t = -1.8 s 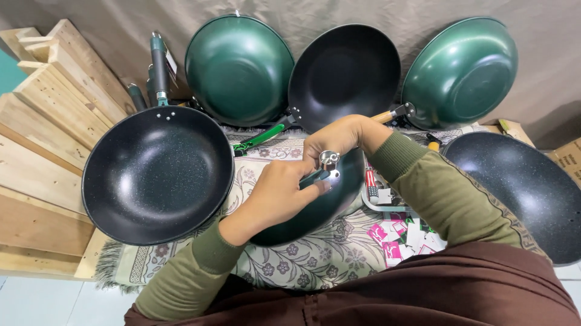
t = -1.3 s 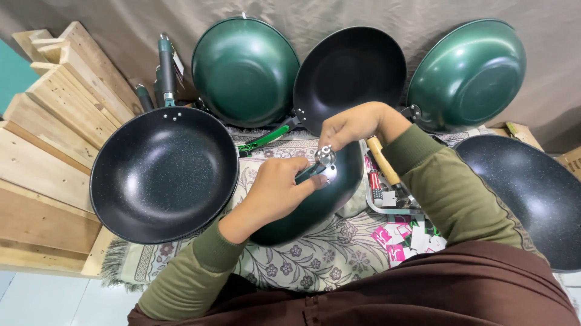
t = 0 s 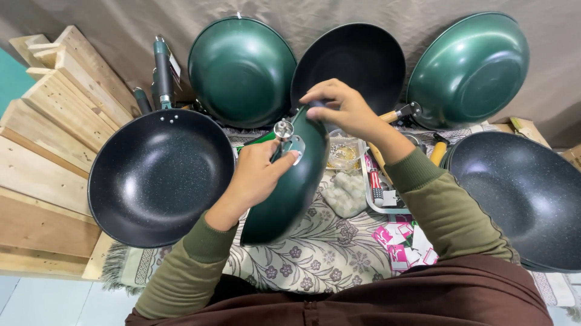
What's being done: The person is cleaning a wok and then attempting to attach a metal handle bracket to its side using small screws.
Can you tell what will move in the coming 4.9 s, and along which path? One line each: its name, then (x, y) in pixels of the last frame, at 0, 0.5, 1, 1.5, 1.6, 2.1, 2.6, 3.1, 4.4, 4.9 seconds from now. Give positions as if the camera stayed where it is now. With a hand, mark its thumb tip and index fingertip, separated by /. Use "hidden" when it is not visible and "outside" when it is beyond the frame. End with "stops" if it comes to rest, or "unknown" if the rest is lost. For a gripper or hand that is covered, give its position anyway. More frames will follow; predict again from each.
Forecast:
green wok with dark interior: (287, 181) (289, 170) (288, 167) (284, 162) (284, 163) stops
metal handle bracket: (288, 138) (321, 156) (328, 169) (320, 158) (319, 159) (314, 158) (310, 154) stops
left hand: (296, 155)/(280, 165) (315, 166)/(308, 179) (321, 175)/(320, 180) (313, 165)/(311, 171) (312, 165)/(312, 172) (308, 165)/(308, 171) (303, 161)/(304, 169) (302, 163)/(303, 170) stops
right hand: (306, 114)/(301, 100) (334, 143)/(332, 140) (340, 152)/(341, 151) (337, 154)/(339, 151) (337, 154)/(339, 151) (338, 148)/(339, 147) (317, 157)/(317, 152) (311, 163)/(315, 166) (313, 161)/(311, 160) (312, 162)/(310, 163)

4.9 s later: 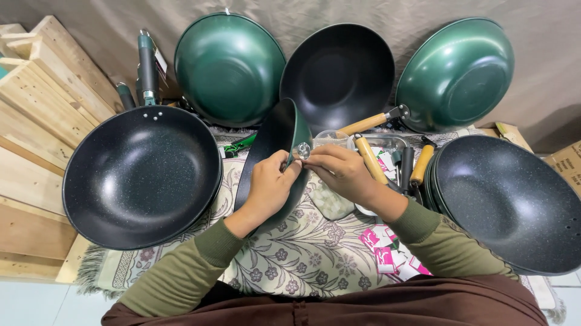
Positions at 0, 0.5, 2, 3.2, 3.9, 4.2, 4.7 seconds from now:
left hand: (295, 161)/(295, 171) (296, 162)/(296, 169) (293, 159)/(293, 168) (295, 160)/(295, 169) (296, 161)/(296, 166) (295, 162)/(299, 165) (295, 159)/(297, 152)

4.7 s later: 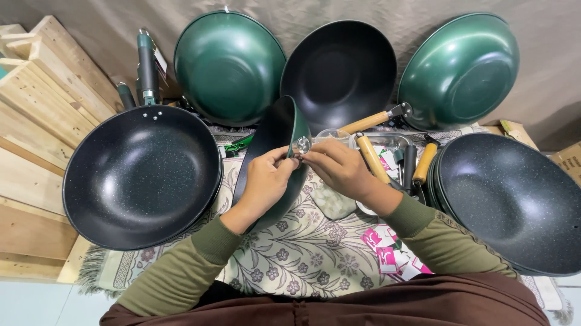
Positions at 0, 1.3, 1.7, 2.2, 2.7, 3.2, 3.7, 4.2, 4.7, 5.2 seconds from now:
green wok with dark interior: (273, 161) (274, 162) (275, 163) (277, 165) (275, 167) (277, 164) (275, 165) (273, 167) (272, 166) (268, 178)
metal handle bracket: (301, 147) (300, 147) (302, 147) (301, 152) (307, 165) (304, 164) (302, 166) (299, 167) (290, 163) (296, 176)
left hand: (296, 158)/(298, 151) (290, 163)/(292, 144) (292, 161)/(293, 143) (296, 158)/(297, 150) (297, 171)/(300, 162) (294, 171)/(298, 161) (292, 173)/(296, 163) (292, 171)/(295, 164) (282, 168)/(286, 161) (288, 180)/(289, 174)
right hand: (306, 155)/(303, 155) (303, 160)/(305, 156) (305, 158)/(306, 157) (328, 118)/(328, 124) (332, 147)/(332, 145) (335, 150)/(338, 149) (327, 155)/(329, 152) (328, 156)/(330, 153) (329, 140)/(331, 136) (291, 141)/(286, 137)

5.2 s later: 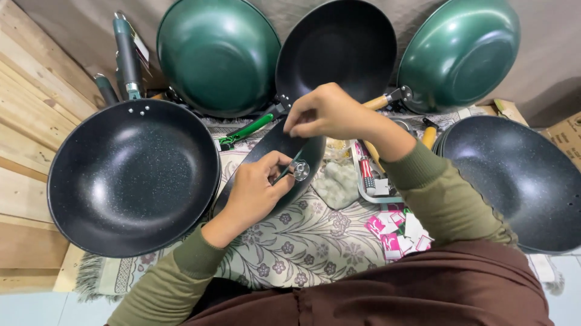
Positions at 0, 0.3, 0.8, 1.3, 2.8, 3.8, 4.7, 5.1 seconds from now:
green wok with dark interior: (271, 173) (269, 173) (271, 172) (271, 175) (271, 157) (260, 161) stops
metal handle bracket: (299, 169) (297, 171) (296, 171) (299, 174) (284, 159) (280, 164) (284, 171) (284, 175)
left hand: (291, 174)/(291, 167) (290, 176)/(288, 170) (288, 177)/(288, 173) (290, 179)/(291, 173) (277, 164)/(285, 154) (274, 170)/(280, 157) (279, 175)/(287, 161) (278, 179)/(287, 165)
right hand: (293, 133)/(287, 129) (290, 155)/(285, 158) (289, 159)/(284, 160) (296, 162)/(293, 162) (328, 111)/(328, 104) (321, 139)/(327, 133) (291, 164)/(290, 160) (291, 165)/(288, 161)

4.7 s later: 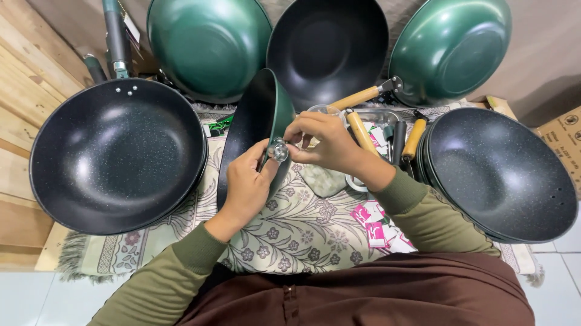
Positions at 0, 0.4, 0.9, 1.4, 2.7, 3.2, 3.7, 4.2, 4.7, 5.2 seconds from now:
metal handle bracket: (278, 151) (278, 155) (278, 156) (277, 153) (298, 115) (291, 123) (286, 120) (285, 121) (290, 125) (301, 132)
left hand: (273, 155)/(281, 141) (272, 159)/(281, 146) (274, 157)/(282, 145) (274, 155)/(279, 143) (289, 127)/(292, 124) (283, 133)/(288, 130) (277, 131)/(282, 127) (278, 131)/(282, 127) (283, 135)/(287, 130) (292, 155)/(292, 131)
right hand: (285, 145)/(285, 140) (285, 145)/(282, 140) (286, 143)/(281, 143) (283, 140)/(284, 140) (304, 113)/(301, 111) (297, 120)/(294, 118) (295, 122)/(292, 120) (302, 123)/(293, 120) (292, 125)/(294, 121) (298, 130)/(303, 130)

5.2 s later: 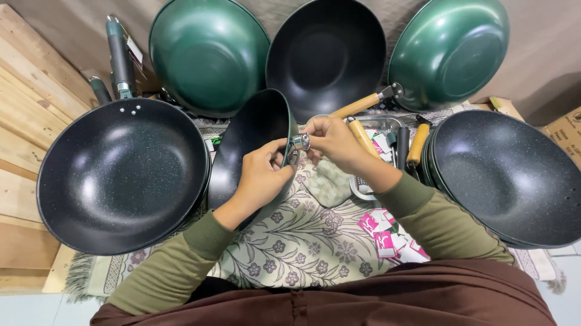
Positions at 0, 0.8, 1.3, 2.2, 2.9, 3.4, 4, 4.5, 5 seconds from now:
green wok with dark interior: (253, 158) (260, 167) (273, 178) (253, 161) (254, 165) stops
metal handle bracket: (299, 144) (322, 165) (346, 187) (299, 136) (301, 140) (309, 148) stops
left hand: (290, 167)/(290, 143) (307, 185)/(312, 161) (332, 209)/(336, 186) (287, 161)/(288, 151) (289, 166)/(288, 159) (297, 174)/(294, 171) (299, 173)/(290, 172) (299, 175)/(291, 169) (295, 170)/(289, 167)
right hand: (296, 142)/(301, 141) (303, 135)/(316, 146) (331, 163)/(338, 164) (317, 143)/(319, 140) (320, 139)/(322, 136) (281, 144)/(273, 140) (291, 160)/(286, 163) (292, 161)/(292, 162) (286, 162)/(291, 159)

